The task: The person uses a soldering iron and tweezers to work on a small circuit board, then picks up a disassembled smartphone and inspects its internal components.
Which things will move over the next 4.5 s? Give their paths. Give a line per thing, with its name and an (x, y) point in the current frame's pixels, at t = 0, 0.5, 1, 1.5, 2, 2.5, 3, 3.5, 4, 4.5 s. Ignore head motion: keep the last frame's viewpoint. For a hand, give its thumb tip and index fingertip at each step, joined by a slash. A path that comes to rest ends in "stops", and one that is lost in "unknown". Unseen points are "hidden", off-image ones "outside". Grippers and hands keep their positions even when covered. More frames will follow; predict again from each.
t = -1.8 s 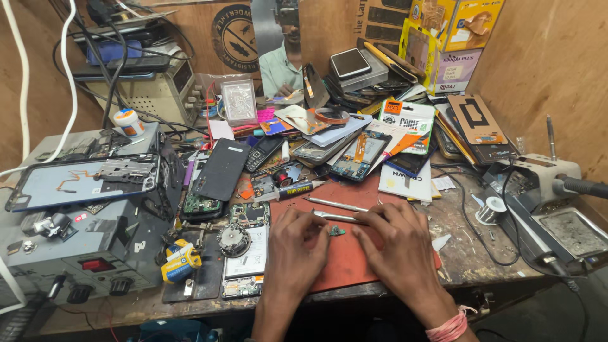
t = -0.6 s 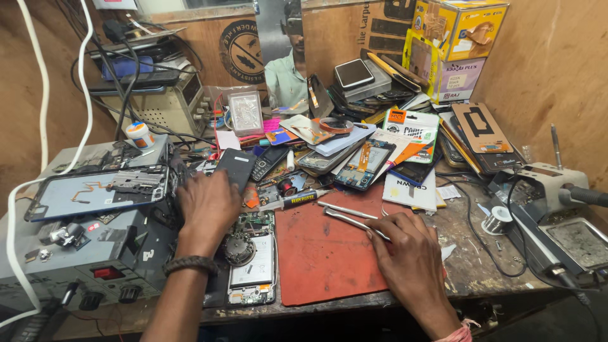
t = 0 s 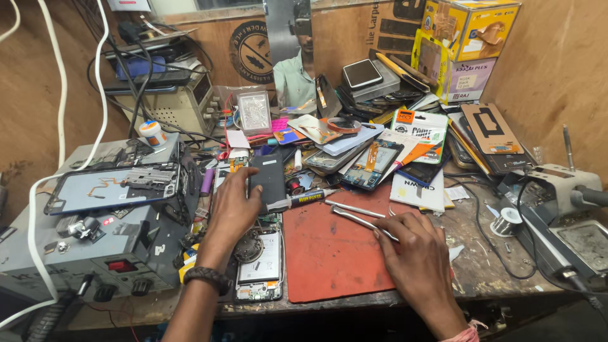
dark grey phone back cover: (269, 181) (275, 171) (281, 183) stops
round metal speaker magnet: (248, 248) (248, 248) (248, 248) (249, 247) (235, 207) (232, 195) stops
disassembled smartphone with white battery: (259, 258) (259, 258) (259, 258) (259, 258) (259, 258) (259, 258) (269, 250) (268, 255) (267, 250) (244, 205)
left hand: (260, 187)/(254, 169) (294, 194)/(282, 172) (257, 188)/(225, 183) (259, 249)/(257, 213) (243, 221)/(236, 193) (227, 203)/(228, 181) (286, 256)/(252, 240) (285, 258)/(242, 237) (278, 239)/(236, 219) (246, 218)/(231, 201)

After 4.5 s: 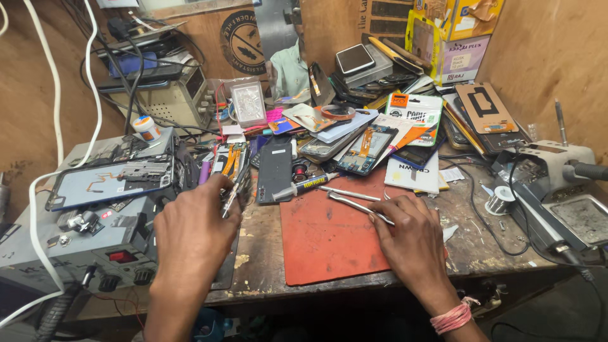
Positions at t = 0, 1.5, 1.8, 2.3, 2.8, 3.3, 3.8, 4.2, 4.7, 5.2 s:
disassembled smartphone with white battery: (235, 193) (332, 240) (331, 236) (327, 239) (334, 237) (342, 236) (339, 236) (328, 179) (332, 188) (332, 194)
left hand: (239, 206)/(223, 190) (322, 237)/(321, 216) (308, 275)/(319, 268) (289, 253)/(291, 242) (341, 260)/(330, 211) (351, 238)/(346, 215) (334, 263)/(340, 212) (347, 183)/(337, 159) (311, 180)/(320, 173) (312, 181)/(320, 178)
right hand: (373, 218)/(374, 209) (348, 265)/(347, 215) (355, 260)/(349, 202) (355, 262)/(345, 200) (390, 214)/(388, 194) (385, 215)/(388, 203) (377, 213)/(384, 201) (360, 191)/(353, 176) (342, 207)/(338, 190) (342, 213)/(337, 195)

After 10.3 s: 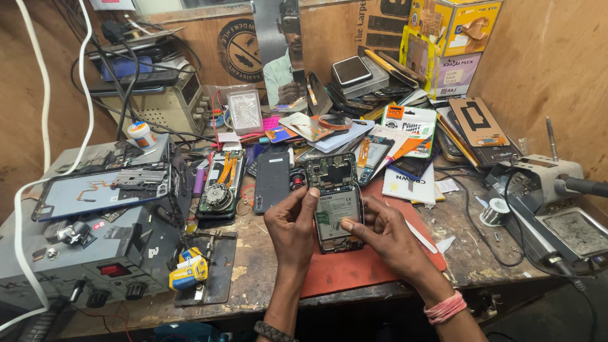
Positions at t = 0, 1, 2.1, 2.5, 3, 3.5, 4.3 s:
right hand: (345, 226)/(339, 204) (350, 219)/(346, 199) (359, 192)/(351, 179) (354, 194)/(351, 181) (358, 191)/(351, 180) (360, 198)/(354, 183) (360, 192)/(354, 183)

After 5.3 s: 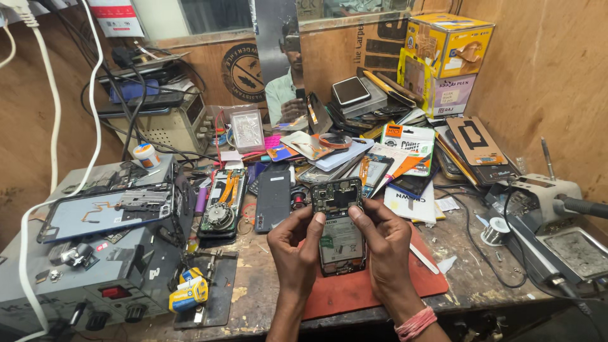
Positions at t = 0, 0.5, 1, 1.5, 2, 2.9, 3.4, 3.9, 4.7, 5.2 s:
right hand: (355, 211)/(348, 200) (354, 215)/(348, 204) (353, 214)/(347, 203) (361, 210)/(358, 208) (339, 224)/(339, 210) stops

